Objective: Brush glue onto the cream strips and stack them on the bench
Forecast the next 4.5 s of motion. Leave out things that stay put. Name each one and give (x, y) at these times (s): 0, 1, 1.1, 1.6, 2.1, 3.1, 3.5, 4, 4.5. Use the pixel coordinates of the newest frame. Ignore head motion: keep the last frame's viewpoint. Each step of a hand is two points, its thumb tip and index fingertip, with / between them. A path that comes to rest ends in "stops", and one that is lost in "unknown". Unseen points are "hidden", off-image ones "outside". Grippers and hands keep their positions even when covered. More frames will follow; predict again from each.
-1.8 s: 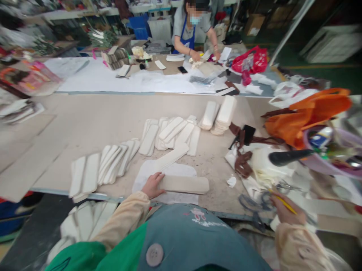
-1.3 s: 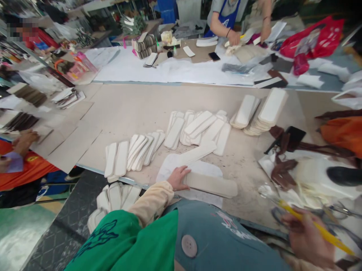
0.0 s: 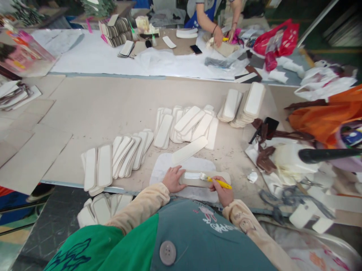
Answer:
yellow-handled glue brush: (217, 181) (204, 184) (203, 184) (229, 188) (251, 190) (254, 192) (256, 193) (261, 188) hidden
thin cream strip: (190, 149) (190, 149) (190, 149) (190, 149) (190, 149) (192, 148) (191, 148) (213, 171) (207, 183)
left hand: (186, 187)/(185, 171) (185, 188)/(185, 171) (185, 187)/(185, 171) (185, 186)/(185, 171) (185, 186)/(185, 171) (181, 158)/(179, 153) (179, 155)/(178, 153) (192, 169)/(190, 169) (183, 184)/(181, 178)
right hand: (214, 179)/(213, 180) (200, 182)/(198, 183) (199, 182)/(197, 183) (224, 185)/(222, 186) (247, 186)/(245, 186) (247, 187)/(246, 185) (252, 190)/(251, 185) (255, 188)/(257, 185) unknown

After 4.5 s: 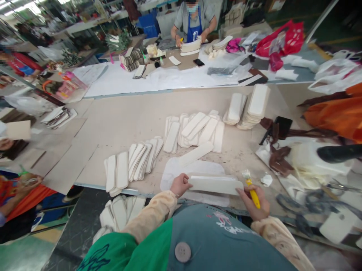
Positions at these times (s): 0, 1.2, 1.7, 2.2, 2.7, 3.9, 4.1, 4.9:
yellow-handled glue brush: hidden (243, 182) (244, 182) (236, 181) (234, 187) (248, 173) (246, 179) (232, 174)
beige rounded backing strip: (214, 179) (214, 179) (214, 179) (214, 179) (213, 180) (219, 184) stops
thin cream strip: (215, 185) (212, 181) (211, 180) (209, 180) (210, 180) (216, 183) (216, 182) (216, 178)
left hand: (191, 186)/(189, 181) (192, 183)/(188, 176) (191, 182)/(188, 175) (191, 181)/(189, 176) (191, 181)/(191, 174) (197, 188)/(197, 183) (204, 185)/(204, 180) (217, 168)/(214, 165)

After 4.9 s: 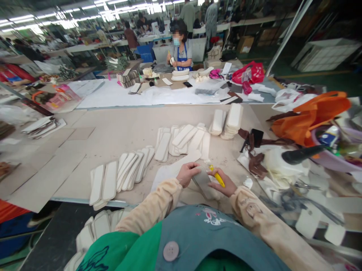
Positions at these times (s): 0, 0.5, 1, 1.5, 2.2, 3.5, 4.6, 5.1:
yellow-handled glue brush: (217, 176) (236, 166) (239, 156) (240, 150) (241, 145) (227, 142) hidden hidden
beige rounded backing strip: (203, 181) (218, 167) (215, 156) (216, 162) (217, 164) (207, 164) (129, 187) (110, 179)
thin cream strip: (203, 180) (218, 166) (215, 156) (215, 163) (216, 164) (208, 164) (130, 186) (109, 179)
left hand: (203, 169)/(201, 168) (187, 200)/(192, 192) (210, 171)/(211, 165) (212, 170)/(213, 172) (214, 172)/(213, 170) (207, 166)/(208, 166) (129, 180)/(132, 182) (111, 175)/(110, 177)
right hand: (210, 184)/(213, 176) (226, 165)/(234, 164) (224, 153)/(234, 153) (224, 147)/(235, 146) (226, 143)/(236, 143) (213, 143)/(224, 139) unknown

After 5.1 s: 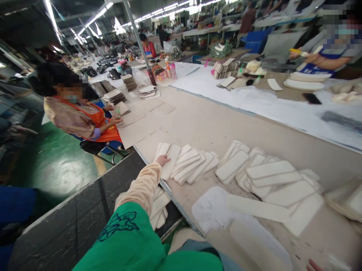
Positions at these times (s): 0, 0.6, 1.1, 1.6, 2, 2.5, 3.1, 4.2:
beige rounded backing strip: (252, 247) (252, 247) (252, 247) (252, 247) (266, 259) (267, 258) (266, 265) outside
left hand: (173, 160)/(171, 160) (190, 175)/(191, 171) (220, 247)/(233, 234) (235, 258)/(232, 256) (254, 234)/(250, 228) (246, 262)/(267, 242) (239, 259)/(255, 230) (235, 250)/(242, 228)

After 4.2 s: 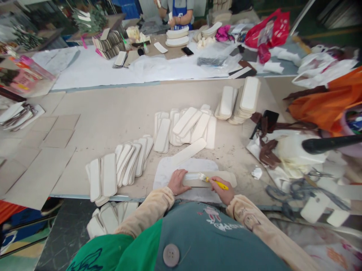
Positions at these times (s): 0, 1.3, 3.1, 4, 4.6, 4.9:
yellow-handled glue brush: (215, 182) (207, 188) (252, 192) (248, 187) (246, 184) (237, 176)
thin cream strip: (189, 151) (189, 151) (191, 151) (211, 170) (212, 184) (209, 179)
left hand: (190, 189)/(188, 172) (190, 189)/(188, 173) (179, 162)/(176, 155) (190, 173)/(192, 175) (188, 185)/(185, 179) (187, 178)/(184, 172)
right hand: (211, 181)/(209, 183) (202, 187)/(200, 189) (244, 187)/(243, 186) unknown

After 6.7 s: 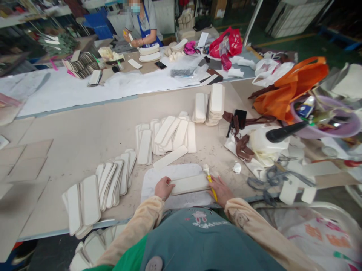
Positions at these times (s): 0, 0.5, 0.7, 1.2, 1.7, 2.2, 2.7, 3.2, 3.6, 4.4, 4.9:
yellow-handled glue brush: (211, 184) (207, 177) (203, 179) (213, 172) (203, 174) (205, 171) (206, 169) (203, 170) (202, 173) (200, 181) (219, 173)
beige rounded backing strip: (190, 184) (189, 187) (193, 189) (199, 191) (190, 187) (187, 182) (187, 182) (181, 186) (173, 182) (166, 182) (155, 173)
thin cream strip: (190, 183) (189, 185) (192, 185) (199, 184) (192, 181) (193, 177) (192, 177) (188, 179) (180, 174) (171, 174) (162, 166)
left hand: (172, 185)/(170, 182) (177, 185)/(174, 179) (184, 183)/(179, 176) (187, 181)/(185, 173) (184, 175)/(185, 172) (180, 174)/(180, 172) (186, 175)/(184, 168) (184, 171)/(183, 167) (171, 166)/(170, 162) (154, 162)/(151, 158) (152, 161)/(149, 155)
right hand: (208, 190)/(207, 186) (204, 184)/(204, 179) (198, 186)/(198, 180) (201, 178)/(208, 173) (197, 178)/(201, 174) (196, 175)/(201, 170) (194, 175)/(202, 167) (191, 176)/(198, 167) (191, 181)/(198, 170) (194, 195)/(197, 180) (208, 183)/(216, 172)

